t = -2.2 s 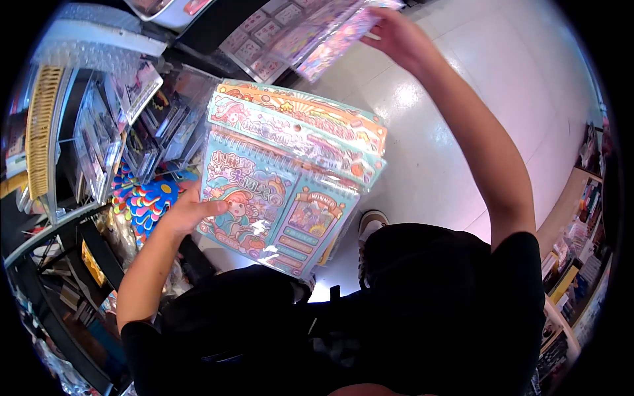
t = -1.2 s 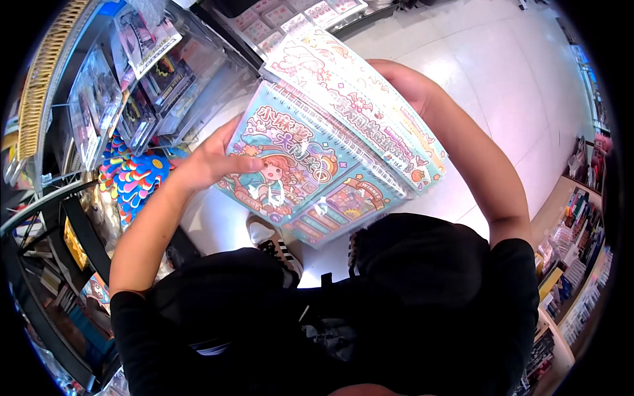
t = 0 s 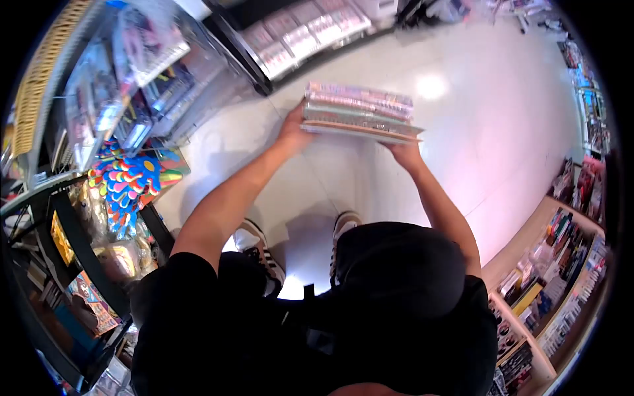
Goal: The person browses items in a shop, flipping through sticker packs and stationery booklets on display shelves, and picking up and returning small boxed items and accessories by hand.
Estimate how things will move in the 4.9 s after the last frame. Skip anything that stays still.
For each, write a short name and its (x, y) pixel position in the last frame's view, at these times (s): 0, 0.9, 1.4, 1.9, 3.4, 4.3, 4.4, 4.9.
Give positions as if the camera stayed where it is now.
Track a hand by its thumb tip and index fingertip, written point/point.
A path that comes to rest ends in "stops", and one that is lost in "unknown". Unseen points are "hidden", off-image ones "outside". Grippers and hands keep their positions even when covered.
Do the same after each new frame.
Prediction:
stack of pastel cartoon sticker booklets: (359, 114) (222, 242) (191, 294) (182, 292) (184, 297) (192, 302) (192, 303) (191, 294)
left hand: (323, 124)/(321, 106) (187, 291)/(181, 251) (173, 343)/(169, 327) (160, 345)/(165, 325) (162, 352)/(168, 338) (174, 356)/(178, 343) stops
right hand: (377, 140)/(382, 120) (251, 207)/(242, 183) (291, 48)/(284, 26) (251, 30)/(259, 14) outside/(260, 5) (234, 40)/(238, 35) (235, 45)/(239, 37) (262, 120)/(253, 103)

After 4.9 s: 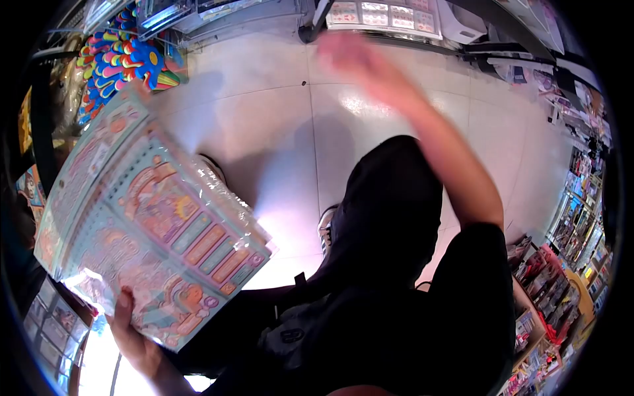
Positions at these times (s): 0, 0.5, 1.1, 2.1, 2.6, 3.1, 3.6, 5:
stack of pastel cartoon sticker booklets: (151, 223) (299, 176) (382, 20) (386, 3) (391, 17) stops
left hand: (117, 296)/(119, 281) (280, 224)/(272, 182) outside/(372, 0) outside (450, 104)/(449, 92) (503, 190)/(499, 173) (468, 208)/(446, 187) (455, 239)/(434, 211)
right hand: (328, 65)/(318, 43) (399, 201)/(381, 185) (434, 23)/(425, 23) (458, 139)/(454, 141) (451, 178)/(447, 178) (547, 112)/(548, 105) unknown

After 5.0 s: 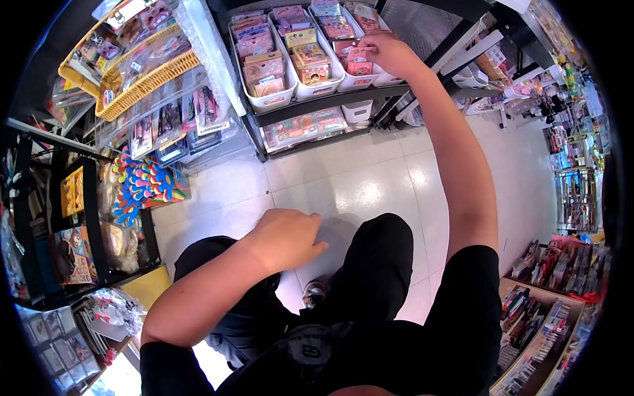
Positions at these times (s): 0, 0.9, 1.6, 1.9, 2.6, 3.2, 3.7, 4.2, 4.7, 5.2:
brown item in clear packet: (351, 51) hidden hidden (352, 50) (362, 23) (273, 73) (262, 69) (264, 74) stops
left hand: (323, 246)/(305, 235) (309, 244)/(290, 236) (304, 245)/(287, 236) (298, 248)/(283, 238) (296, 249)/(281, 238) (304, 247)/(285, 239) (303, 249)/(285, 241) (305, 249)/(284, 242) (308, 248)/(289, 241) (310, 247)/(295, 236)
right hand: (365, 54)/(360, 45) (316, 72)/(321, 65) (333, 52)/(335, 46) (357, 45)/(352, 39) (374, 4)/outside (275, 43)/(273, 39) (251, 33)/(253, 33) (254, 41)/(253, 41) (251, 54)/(265, 58) (376, 47)/(372, 40)

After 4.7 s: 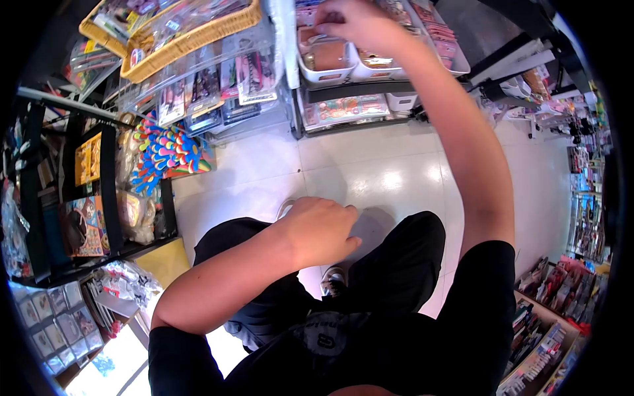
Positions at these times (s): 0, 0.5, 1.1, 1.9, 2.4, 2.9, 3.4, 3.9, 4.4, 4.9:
left hand: (357, 240)/(336, 229) (358, 237)/(341, 225) (367, 243)/(351, 229) (367, 228)/(352, 215) (421, 195)/(413, 182) (504, 104)/(510, 84) (539, 113)/(545, 107) (521, 157)/(520, 154) (520, 187)/(517, 183) (504, 194)/(500, 190)
right hand: (317, 24)/(328, 31) (437, 40)/(433, 33) (436, 24)/(431, 18) (460, 163)/(464, 160) (410, 277)/(414, 272) (554, 141)/(558, 136) (562, 104)/(562, 99) (543, 78)/(546, 78) (550, 68)/(549, 64) (529, 46)/(532, 42)

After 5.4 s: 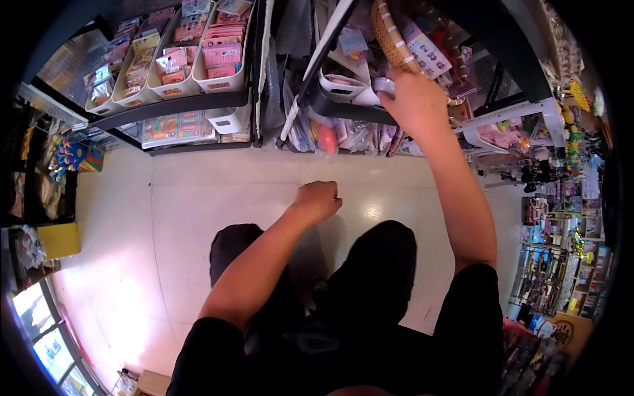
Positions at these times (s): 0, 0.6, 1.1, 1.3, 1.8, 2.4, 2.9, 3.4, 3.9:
small lavender tin: (383, 87) (401, 101) (407, 104) (408, 91) (404, 82) (401, 107) (392, 85) (392, 90) (392, 90)
left hand: (339, 203)/(331, 198) (329, 191)/(321, 189) (338, 191)/(331, 189) (344, 193)/(337, 191) (346, 194)/(339, 192) (342, 183)/(334, 181) (343, 185)/(334, 184) (342, 188)/(333, 186) (340, 191)/(332, 189)
right hand: (385, 86)/(393, 76) (417, 114)/(421, 91) (425, 108)/(438, 95) (424, 84)/(427, 64) (410, 72)/(400, 50) (426, 125)/(426, 114) (412, 95)/(412, 78) (442, 79)/(449, 80) (426, 58)/(427, 34)

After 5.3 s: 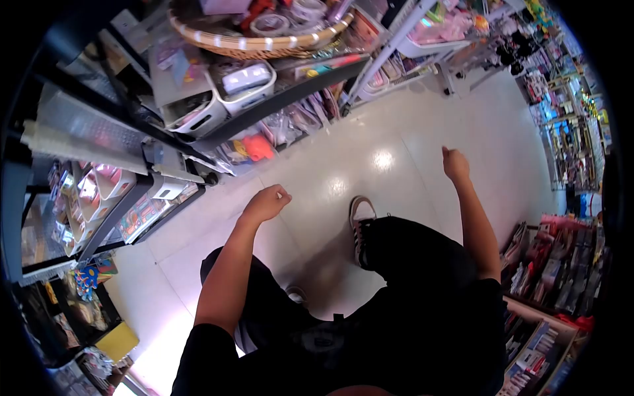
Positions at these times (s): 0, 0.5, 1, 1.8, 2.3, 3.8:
left hand: (291, 199)/(285, 199) (339, 203)/(334, 204) (356, 200)/(349, 202) (350, 191)/(352, 162) (358, 181)/(352, 156) (538, 127)/(528, 137)
right hand: (442, 147)/(448, 158) (440, 244)/(442, 252) (442, 228)/(443, 230) (463, 188)/(465, 198) (471, 245)/(469, 247) (546, 247)/(537, 260)

